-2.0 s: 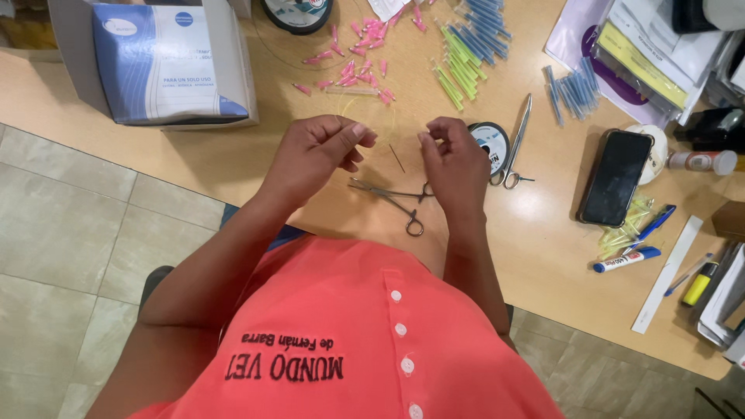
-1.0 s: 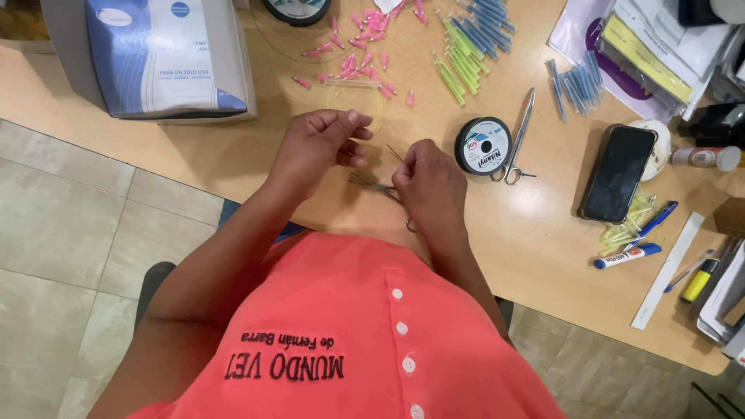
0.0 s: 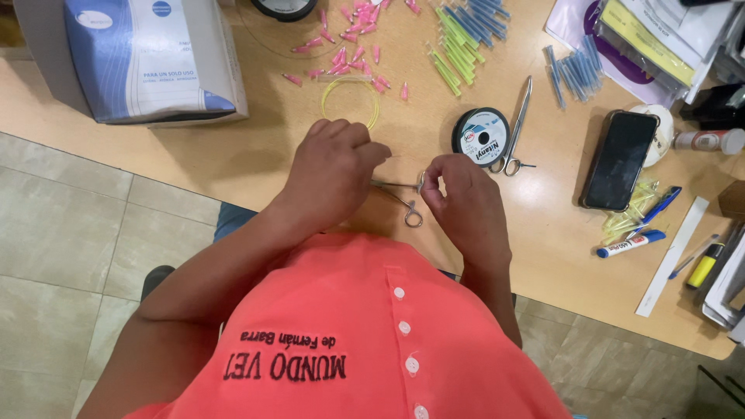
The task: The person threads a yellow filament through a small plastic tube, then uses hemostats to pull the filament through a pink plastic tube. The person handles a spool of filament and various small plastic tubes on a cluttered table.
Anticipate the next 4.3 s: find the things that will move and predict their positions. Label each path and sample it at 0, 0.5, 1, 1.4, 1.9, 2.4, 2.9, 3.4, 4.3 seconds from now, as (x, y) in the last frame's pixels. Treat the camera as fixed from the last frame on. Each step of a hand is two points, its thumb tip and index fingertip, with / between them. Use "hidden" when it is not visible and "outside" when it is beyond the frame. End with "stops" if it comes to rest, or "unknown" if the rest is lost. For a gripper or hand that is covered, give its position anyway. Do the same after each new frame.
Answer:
curved steel hemostat: (395, 193) (396, 199) (402, 194) (425, 204) (420, 204) (422, 205) stops
thin metal needle: (398, 173) (404, 150) (402, 155) (400, 159) (399, 164) stops
left hand: (375, 158)/(382, 160) (393, 159)/(404, 149) (393, 163)/(400, 154) (391, 170)/(398, 159) (393, 170)/(404, 163) (395, 169)/(402, 160) (396, 165)/(402, 160) (398, 167)/(404, 164) (399, 167)/(407, 165)
right hand: (433, 176)/(435, 180) (421, 203)/(420, 185) (418, 213)/(422, 190) (392, 252)/(421, 219) (391, 243)/(421, 221) (393, 243)/(421, 223) (395, 240)/(422, 221) (394, 240)/(427, 215) (399, 235)/(428, 213)

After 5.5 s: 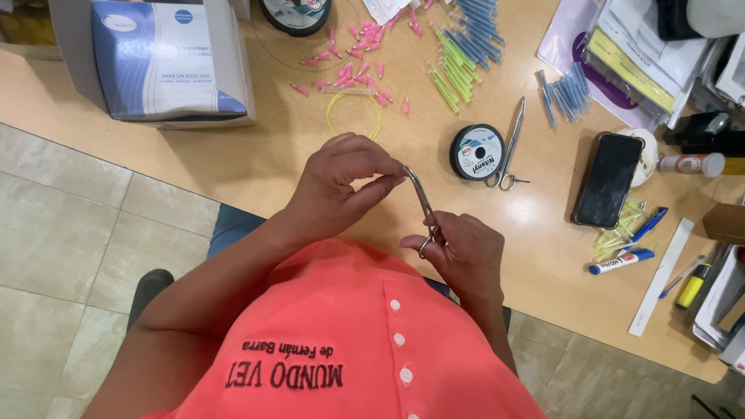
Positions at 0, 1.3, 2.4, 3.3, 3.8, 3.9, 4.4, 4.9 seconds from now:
curved steel hemostat: (425, 206) (419, 207) (446, 194) stops
yellow filament: (354, 115) (354, 115) (354, 115) (347, 106) (423, 119) (427, 119) (465, 104) (460, 95)
thin metal needle: (403, 170) (394, 174) (400, 167) hidden hidden hidden (432, 75) (427, 73)
left hand: (401, 177)/(410, 173) (404, 185)/(401, 190) (395, 174)/(399, 164) (323, 141)/(320, 136) (423, 90)/(418, 84) (436, 88)/(432, 80) (427, 71)/(424, 67) (422, 73)/(421, 66)
right hand: (404, 239)/(428, 223) (400, 236)/(430, 225) (446, 230)/(469, 196) (352, 146)/(356, 138) (422, 119)/(428, 118) (427, 118)/(434, 116) (495, 120)/(503, 121) (499, 116)/(497, 109)

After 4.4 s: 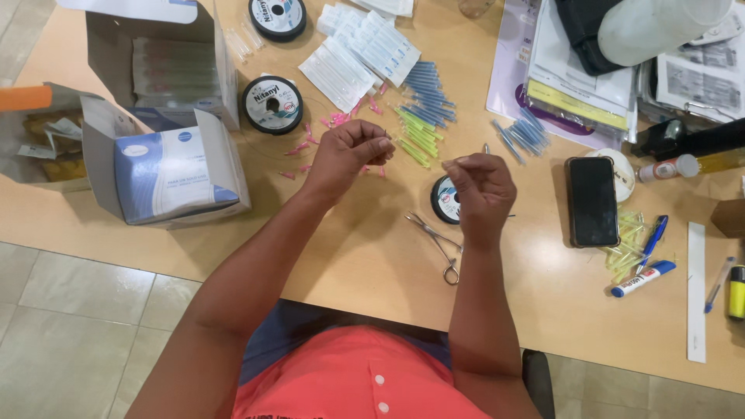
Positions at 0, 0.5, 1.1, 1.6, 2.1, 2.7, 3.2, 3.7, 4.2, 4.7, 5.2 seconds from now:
yellow filament: (419, 156) (411, 150) (396, 197) (388, 151) (385, 156) (414, 179) (403, 162) (401, 174) (394, 177) stops
thin metal needle: (393, 142) (387, 141) hidden hidden hidden hidden (394, 152) (401, 166) (408, 176) stops
left hand: (388, 140)/(386, 138) (383, 142)/(381, 137) (390, 168)/(391, 162) (372, 135)/(367, 135) (379, 145)/(376, 146) (394, 160)/(391, 153) (390, 145)/(389, 144) (396, 149)/(393, 151) stops
right hand: (455, 166)/(462, 165) (456, 162)/(454, 157) (457, 158)/(454, 161) (557, 196)/(553, 194) (663, 237)/(642, 224) (456, 174)/(448, 172) (431, 177)/(430, 157) (416, 177)/(422, 179) (411, 182)/(417, 189) stops

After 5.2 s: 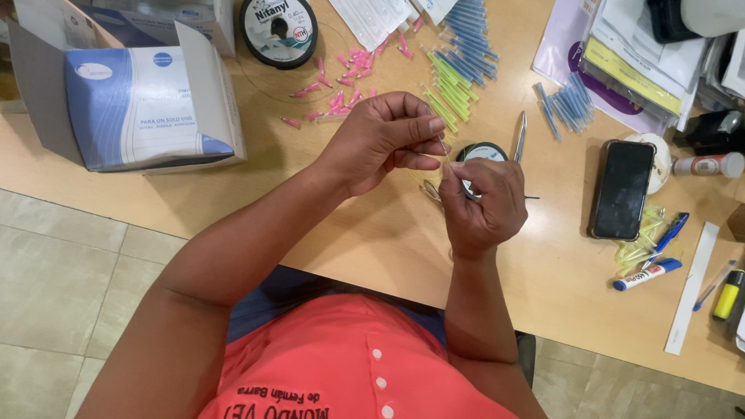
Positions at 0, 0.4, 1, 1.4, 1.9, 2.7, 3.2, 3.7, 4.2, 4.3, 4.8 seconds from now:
yellow filament: (442, 159) (443, 159) (445, 158) (442, 158) (440, 155) (454, 166) (425, 201) (432, 237) (426, 212) (422, 212) (445, 168)
thin metal needle: (443, 148) (444, 147) (441, 139) (444, 139) (440, 142) (438, 189) (430, 193) stops
left hand: (440, 121)/(431, 121) (440, 121)/(431, 121) (439, 117)/(430, 118) (441, 118)/(429, 118) (441, 125)/(432, 120) (441, 200)/(441, 190) (441, 192)/(441, 178) stops
right hand: (449, 158)/(456, 167) (448, 157)/(456, 168) (435, 158)/(461, 151) (443, 149)/(452, 149) (441, 153)/(450, 152) (534, 136)/(522, 139) (456, 145)/(456, 143) (443, 161)/(471, 124) (440, 162)/(449, 154) (440, 159)/(446, 156) (466, 146)/(466, 144)

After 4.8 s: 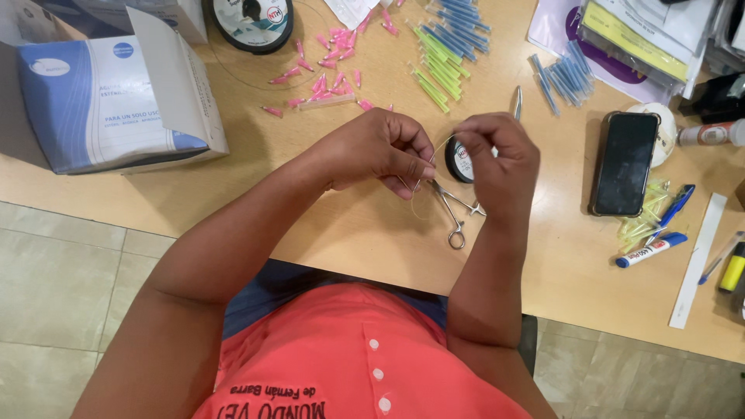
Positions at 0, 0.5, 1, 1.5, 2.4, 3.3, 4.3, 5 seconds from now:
curved steel hemostat: (451, 205) (451, 205) (451, 205) (451, 205) (451, 205) (451, 205) (451, 205) (431, 218)
yellow filament: (436, 151) (436, 150) (437, 151) (445, 142) (441, 148) (446, 141) (426, 144) (436, 125)
thin metal needle: (421, 178) (421, 177) (421, 179) (422, 178) (423, 178) (422, 179) (422, 116) (416, 92)
left hand: (431, 177)/(432, 164) (430, 176)/(432, 164) (431, 175)/(432, 164) (432, 176)/(432, 165) (433, 179)/(433, 166) (433, 179)/(434, 166) (427, 123)/(421, 122) (424, 103)/(419, 97)
right hand: (458, 126)/(458, 125) (444, 142)/(445, 138) (444, 139)/(447, 135) (460, 125)/(465, 122) (450, 136)/(453, 133) (477, 110)/(474, 111) (466, 194)/(491, 126) (441, 255)/(452, 226)

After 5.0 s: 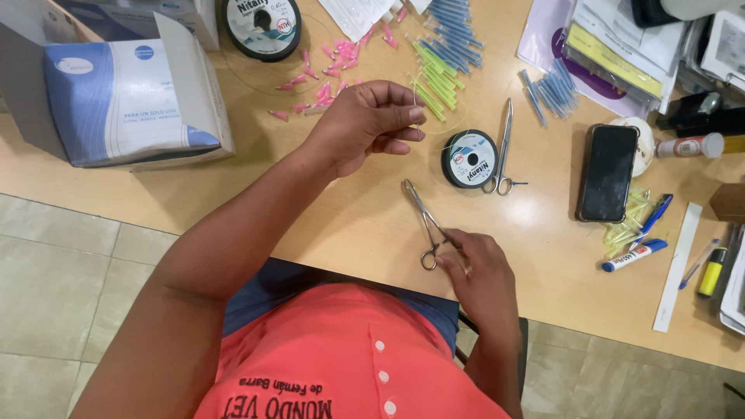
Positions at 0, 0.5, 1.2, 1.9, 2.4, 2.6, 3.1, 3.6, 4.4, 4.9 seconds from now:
curved steel hemostat: (427, 221) (443, 226) (504, 109) (512, 120) (435, 148) (435, 149) (437, 152) (435, 149) (436, 146) (431, 153)
yellow filament: (433, 130) (429, 127) (408, 94) (413, 100) (394, 91) (393, 92) (386, 93) hidden hidden hidden
thin metal needle: (416, 100) (417, 104) (428, 136) (432, 136) (429, 118) (432, 124) (437, 121) (434, 119) (432, 113) (421, 97)
left hand: (423, 110)/(418, 105) (425, 116)/(421, 109) (427, 146)/(428, 140) (431, 149)/(431, 139) (427, 127)/(428, 115) (425, 133)/(429, 120) (423, 135)/(433, 120) (419, 133)/(435, 121) (416, 126)/(433, 115) (411, 108)/(420, 96)
right hand: (436, 256)/(446, 229) (444, 257)/(455, 240) (434, 133)/(465, 128) (441, 127)/(464, 121) (476, 194)/(408, 189) (480, 198)/(411, 194) (488, 191)/(420, 197) (480, 186)/(419, 197) (436, 182)/(423, 210) (482, 185)/(402, 205)

